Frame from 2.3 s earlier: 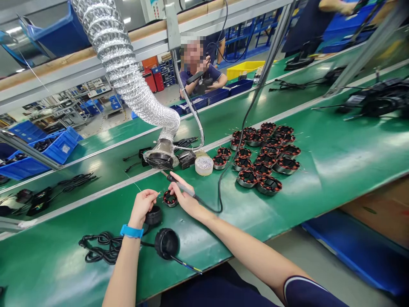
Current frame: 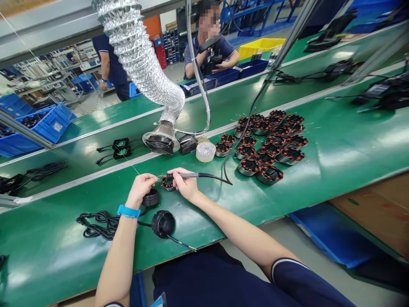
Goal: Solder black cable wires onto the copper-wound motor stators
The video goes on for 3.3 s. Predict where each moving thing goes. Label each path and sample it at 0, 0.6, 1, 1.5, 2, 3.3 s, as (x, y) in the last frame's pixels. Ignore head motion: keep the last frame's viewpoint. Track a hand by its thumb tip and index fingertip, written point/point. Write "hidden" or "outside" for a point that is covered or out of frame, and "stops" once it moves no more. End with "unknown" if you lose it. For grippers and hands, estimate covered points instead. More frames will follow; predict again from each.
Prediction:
soldering iron: (182, 175) (183, 175) (182, 176) (179, 175) (169, 177) (167, 177)
right hand: (174, 172)/(168, 174) (174, 172)/(168, 173) (174, 172)/(168, 174) (171, 172)/(165, 171) (162, 175)/(155, 168) (162, 180)/(155, 168)

